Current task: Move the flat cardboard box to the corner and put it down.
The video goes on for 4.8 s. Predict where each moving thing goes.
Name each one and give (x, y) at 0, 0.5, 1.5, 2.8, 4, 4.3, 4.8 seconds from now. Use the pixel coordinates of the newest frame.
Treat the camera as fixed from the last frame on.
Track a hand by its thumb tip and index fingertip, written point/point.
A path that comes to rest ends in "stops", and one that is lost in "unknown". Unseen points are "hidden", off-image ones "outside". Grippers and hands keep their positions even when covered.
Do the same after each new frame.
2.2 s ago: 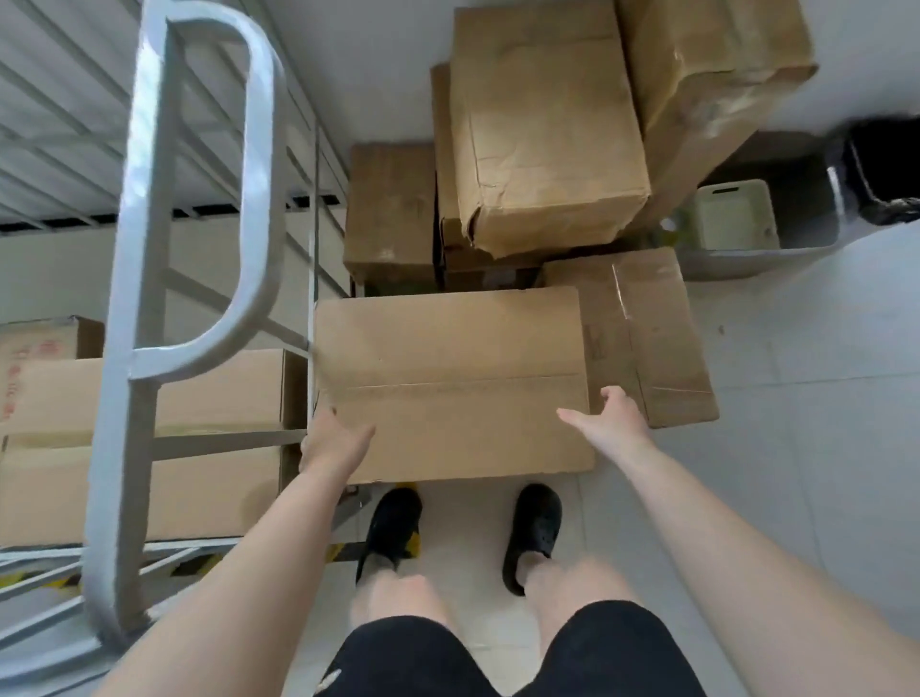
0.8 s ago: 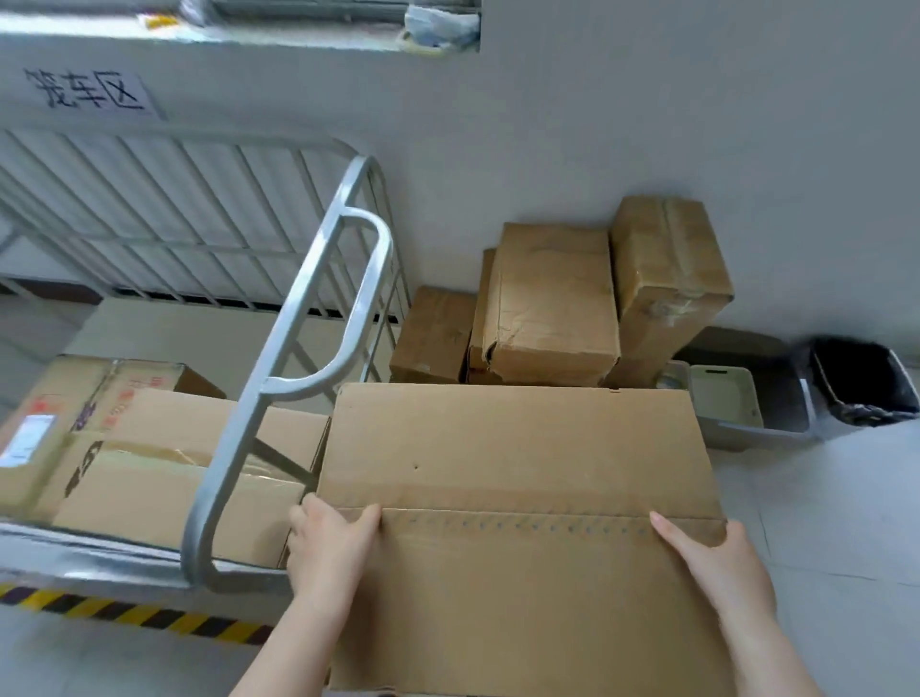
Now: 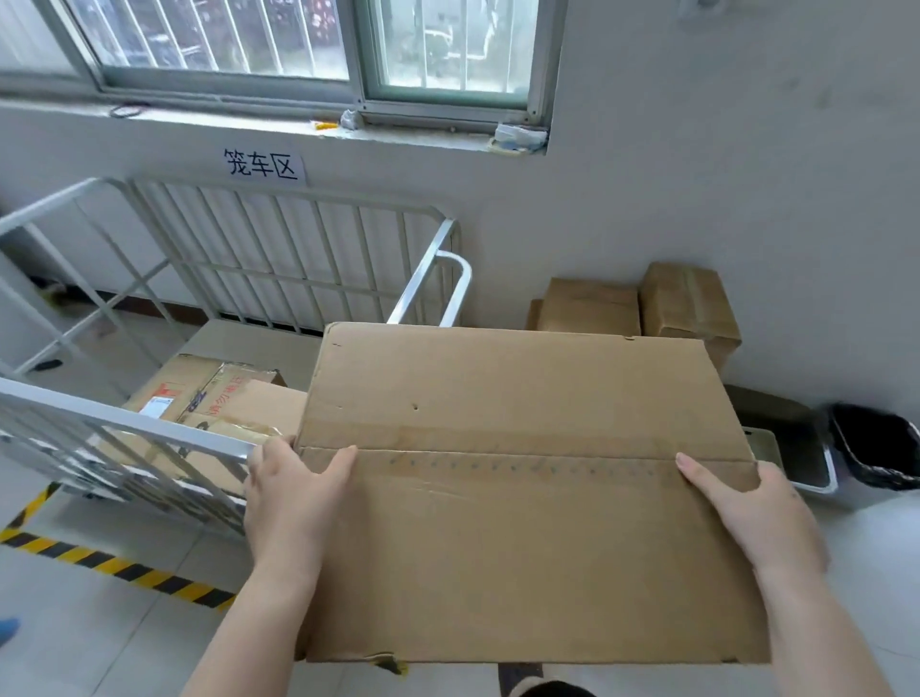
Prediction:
wide flat cardboard box: (529, 481) (445, 352) (139, 262) (370, 356) (379, 392) (389, 375) (378, 369)
left hand: (345, 440)/(292, 434) (287, 288)/(223, 278) outside (289, 305)/(283, 298) (305, 380)/(306, 351) (313, 369)/(316, 343) (276, 323)/(286, 317)
right hand: (683, 452)/(726, 468) (635, 330)/(670, 342) (228, 206)/(299, 209) (372, 334)/(405, 350) (351, 404)/(384, 376) (360, 391)/(386, 367) (299, 323)/(329, 317)

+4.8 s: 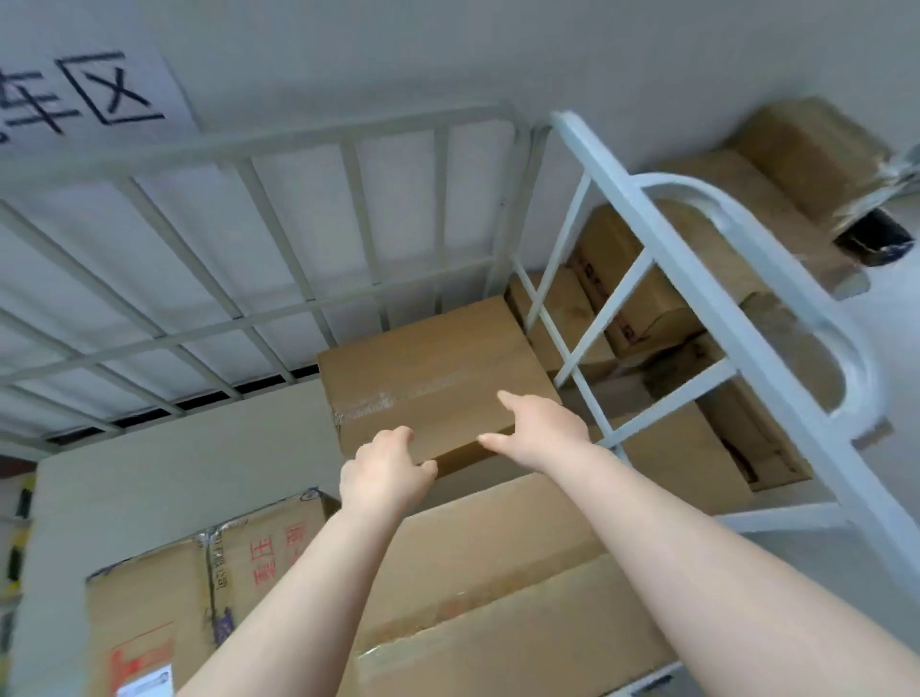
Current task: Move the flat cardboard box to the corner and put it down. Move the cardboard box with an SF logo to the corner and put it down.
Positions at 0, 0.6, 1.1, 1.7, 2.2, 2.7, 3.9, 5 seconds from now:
taped cardboard box with small printed stamp: (798, 381) (798, 381) (798, 381) (798, 381) (827, 371) (775, 396) outside hidden
left hand: (429, 456)/(409, 428) (889, 522)/(817, 455) outside outside (847, 396)/(806, 389) (776, 389)/(734, 400) outside unknown
right hand: (480, 431)/(498, 385) outside/(903, 387) outside outside (901, 387)/(900, 376) (815, 372)/(825, 373) outside unknown

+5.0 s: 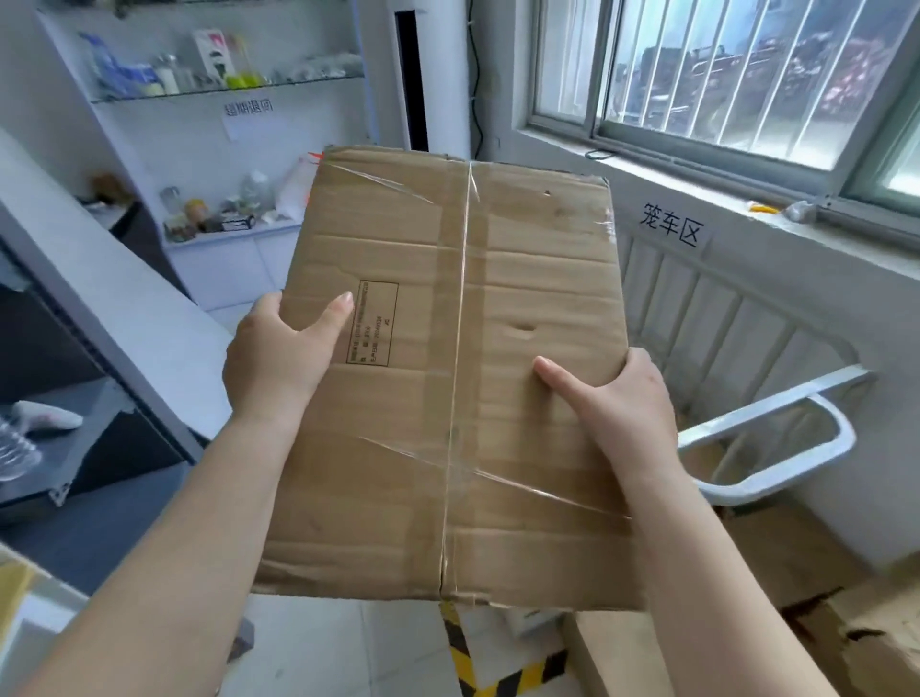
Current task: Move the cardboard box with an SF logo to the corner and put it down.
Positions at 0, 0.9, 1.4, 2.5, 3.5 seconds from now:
taped cardboard box with small printed stamp: (457, 381) (410, 278) (457, 208) (499, 321) (524, 311)
left hand: (342, 281)/(311, 295) (356, 210)/(352, 217) (418, 139)/(413, 144) (490, 290)/(488, 282) (491, 278)/(485, 269)
right hand: (536, 352)/(600, 353) (430, 218)/(472, 235) (478, 175)/(493, 192) (513, 309)/(529, 334) (538, 296)/(575, 303)

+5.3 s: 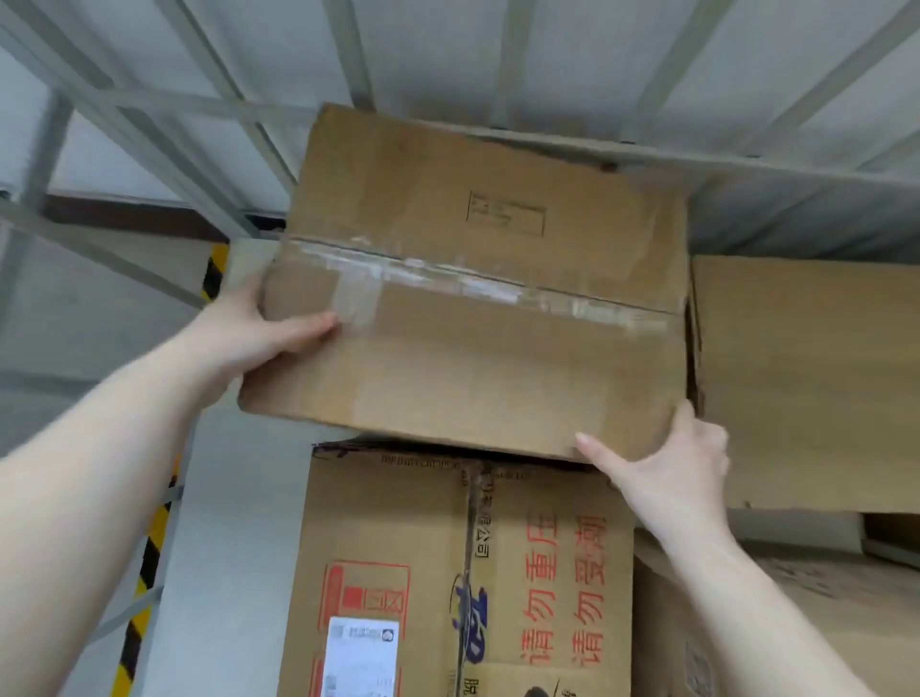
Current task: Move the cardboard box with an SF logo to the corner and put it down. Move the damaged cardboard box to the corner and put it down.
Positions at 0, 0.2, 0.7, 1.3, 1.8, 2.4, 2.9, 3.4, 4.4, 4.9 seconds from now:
taped cardboard box with small printed stamp: (482, 295) (484, 312) (538, 316) (589, 330) stops
left hand: (342, 317)/(309, 288) (371, 356)/(314, 329) (437, 364)/(383, 330) (469, 586)/(410, 498) unknown
right hand: (579, 427)/(685, 393) (540, 400)/(662, 347) (609, 396)/(723, 348) (680, 540)/(752, 440) unknown

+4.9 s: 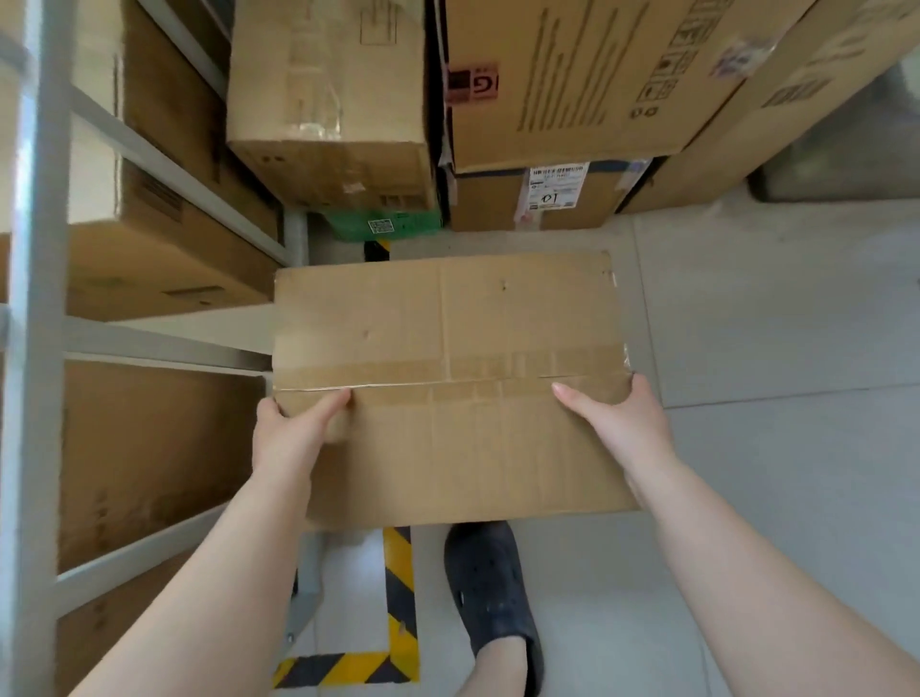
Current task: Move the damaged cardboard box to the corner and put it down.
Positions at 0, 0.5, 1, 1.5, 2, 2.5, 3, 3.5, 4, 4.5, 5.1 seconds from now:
creased cardboard box with punctures: (453, 388) hidden hidden hidden hidden hidden hidden hidden hidden hidden outside

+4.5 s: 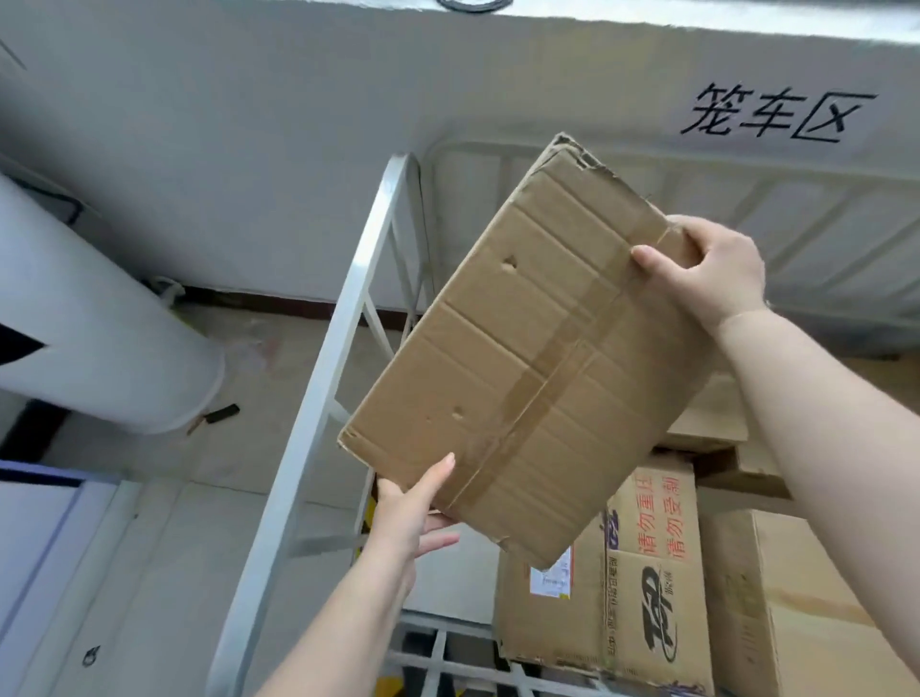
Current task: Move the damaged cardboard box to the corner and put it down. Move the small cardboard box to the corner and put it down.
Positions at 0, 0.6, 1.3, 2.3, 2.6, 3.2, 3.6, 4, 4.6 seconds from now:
creased cardboard box with punctures: (535, 359) (477, 334) (475, 350) (468, 364) (476, 364) (494, 358) (494, 358) hidden hidden
left hand: (454, 457)/(420, 453) (464, 417)/(450, 422) (428, 377)/(408, 380) (463, 440)/(458, 398) (471, 440)/(463, 405) (545, 413)/(547, 379) outside/(904, 664) outside outside
right hand: (636, 244)/(649, 221) (452, 325)/(457, 274) (475, 386)/(509, 338) (485, 434)/(481, 392) (491, 435)/(492, 394) (639, 458)/(665, 417) outside unknown

